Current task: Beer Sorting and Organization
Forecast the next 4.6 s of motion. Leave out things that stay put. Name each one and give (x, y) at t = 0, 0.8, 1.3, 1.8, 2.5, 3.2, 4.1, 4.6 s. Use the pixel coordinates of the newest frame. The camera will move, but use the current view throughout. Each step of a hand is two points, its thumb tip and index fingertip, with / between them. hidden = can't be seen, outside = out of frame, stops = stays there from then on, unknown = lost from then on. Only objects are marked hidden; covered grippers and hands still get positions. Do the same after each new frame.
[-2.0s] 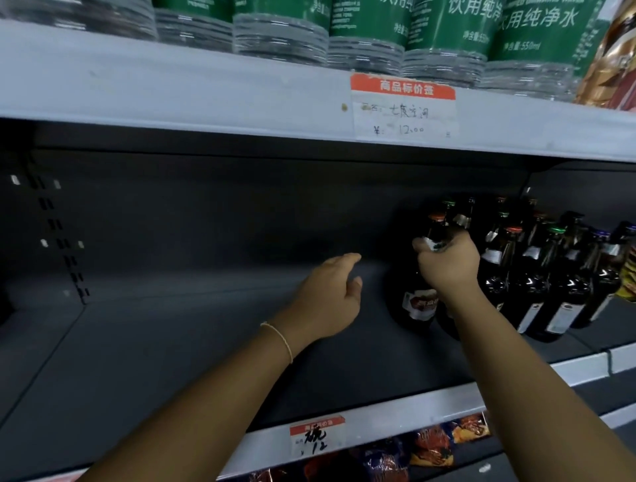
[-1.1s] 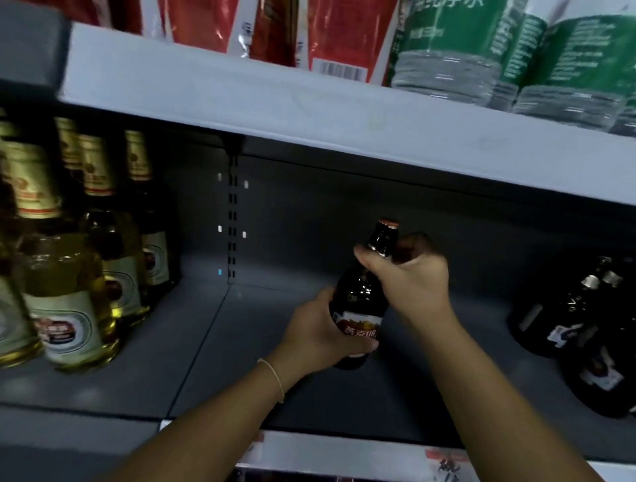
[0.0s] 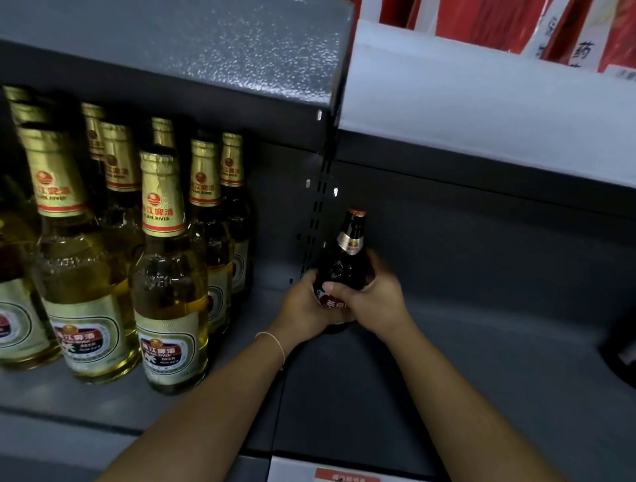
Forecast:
dark beer bottle with orange-red cap: (344, 270) (340, 268) (340, 268) (338, 258) stops
dark beer bottle with red cap: outside outside outside outside outside outside outside (592, 368)
left hand: (353, 317)/(336, 283) (336, 313)/(327, 287) (334, 315)/(329, 284) (297, 289)/(307, 284) (463, 309)/(477, 300) outside outside (626, 432)/(585, 355)
right hand: (325, 286)/(344, 257) (334, 310)/(347, 285) (334, 310)/(350, 283) (356, 297)/(370, 277) (503, 317)/(505, 305) outside outside outside

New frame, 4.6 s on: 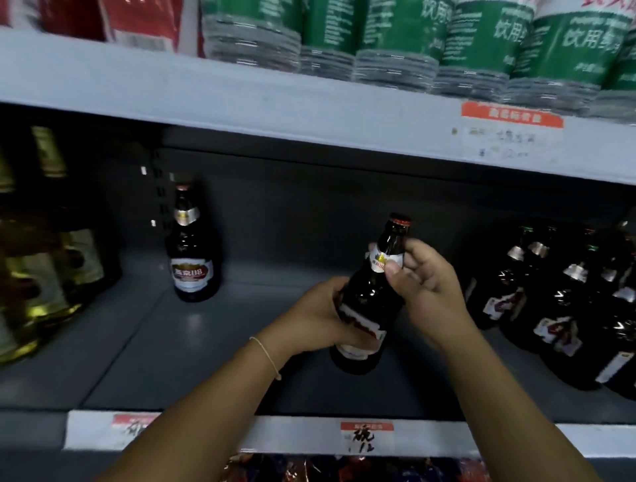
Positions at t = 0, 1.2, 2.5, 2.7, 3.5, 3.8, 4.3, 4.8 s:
dark beer bottle with red cap: (371, 301) (166, 280) (180, 272) (177, 271) (171, 265) stops
dark beer bottle with bright green cap: (608, 336) (608, 336) (608, 336) (608, 336) (608, 336) (608, 336) (608, 336) (596, 329)
left hand: (376, 346)/(370, 292) (170, 315)/(155, 276) (177, 323)/(169, 274) (175, 324)/(167, 275) (186, 269)/(201, 244) (294, 261)/(303, 233) (472, 284)/(486, 262) (562, 312)/(575, 291)
right hand: (385, 265)/(378, 247) (160, 269)/(167, 250) (184, 264)/(189, 261) (182, 265)/(184, 262) (240, 253)/(229, 253) (346, 260)/(335, 257) (544, 286)/(543, 277) (621, 303)/outside

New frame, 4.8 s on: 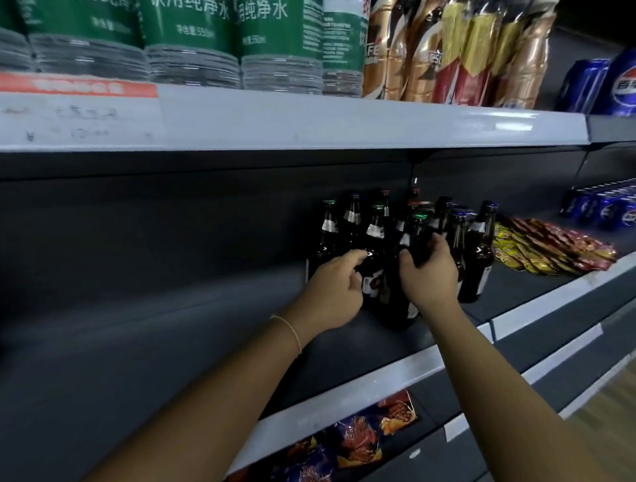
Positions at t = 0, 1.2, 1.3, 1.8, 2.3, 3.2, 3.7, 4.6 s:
dark beer bottle with bright green cap: (408, 273) (303, 305) (281, 308) (110, 337) outside outside outside outside
left hand: (354, 273)/(365, 250) (295, 352)/(294, 301) (273, 360)/(272, 307) (88, 406)/(85, 343) outside outside outside outside
right hand: (402, 250)/(432, 235) (303, 267)/(294, 247) (277, 270)/(268, 248) (47, 299)/(57, 283) outside outside outside outside

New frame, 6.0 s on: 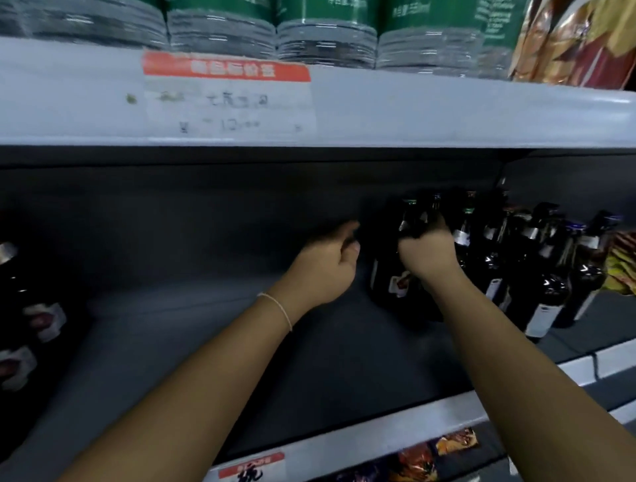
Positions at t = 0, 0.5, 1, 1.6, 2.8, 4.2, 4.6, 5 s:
dark beer bottle with green cap: (395, 258) (391, 261) (317, 281) (170, 302) (117, 283) (103, 285) stops
left hand: (355, 241)/(356, 218) (356, 257)/(350, 231) (331, 317)/(316, 292) (158, 343)/(153, 321) (98, 363)/(76, 317) (142, 317)/(147, 279) (314, 277)/(311, 239) (414, 264)/(412, 226)
right hand: (402, 233)/(406, 222) (392, 229)/(397, 224) (301, 237)/(320, 233) (116, 307)/(119, 279) (63, 293)/(89, 263) (199, 250)/(208, 243) (379, 236)/(384, 229) (462, 233)/(477, 221)

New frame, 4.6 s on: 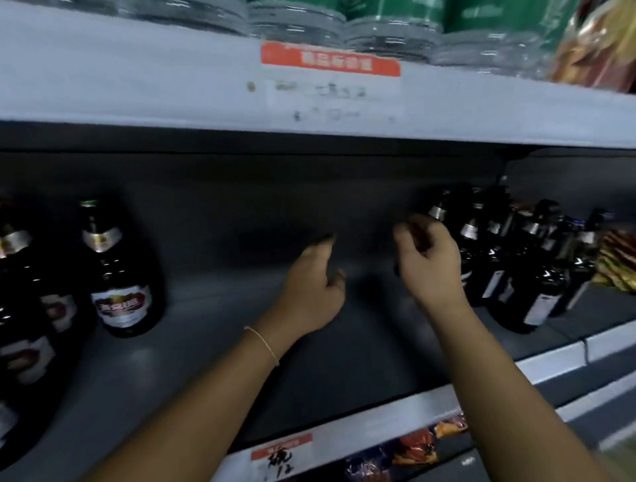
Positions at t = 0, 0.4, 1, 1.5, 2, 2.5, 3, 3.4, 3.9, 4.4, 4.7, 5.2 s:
dark beer bottle with green cap: (465, 253) (465, 253) (444, 269) (357, 283) (209, 297) (123, 318) (105, 314) (107, 310) (105, 309) (102, 311) (97, 306) (97, 306)
left hand: (339, 267)/(334, 230) (432, 256)/(430, 219) (428, 281)/(407, 248) (388, 321)/(347, 279) (228, 335)/(195, 299) (132, 359)/(103, 315) (98, 388)/(79, 335) (109, 389)/(62, 337) (112, 389)/(65, 334) (105, 389)/(60, 337) (96, 400)/(54, 330) (273, 289)/(268, 248)
right hand: (402, 228)/(405, 222) (476, 227)/(489, 216) (441, 234)/(448, 233) (346, 237)/(356, 237) (180, 276)/(186, 245) (90, 304)/(103, 263) (60, 296)/(99, 249) (62, 298)/(113, 250) (65, 296)/(112, 252) (62, 297)/(112, 252) (97, 280)/(137, 252) (322, 250)/(325, 242)

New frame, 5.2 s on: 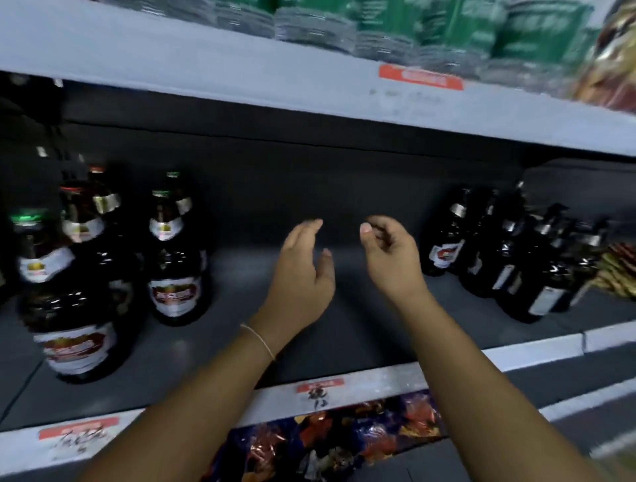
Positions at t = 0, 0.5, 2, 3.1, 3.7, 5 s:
dark beer bottle with blue cap: (545, 283) (545, 283) (446, 275) (220, 287) (183, 299) (191, 295)
left hand: (327, 253)/(321, 222) (478, 254)/(474, 229) (462, 319)/(441, 277) (232, 339)/(201, 290) (177, 348)/(154, 300) (155, 355)/(131, 317)
right hand: (364, 228)/(365, 222) (543, 240)/(548, 235) (476, 236)/(466, 220) (199, 271)/(203, 236) (149, 290)/(150, 245) (180, 346)/(190, 303)

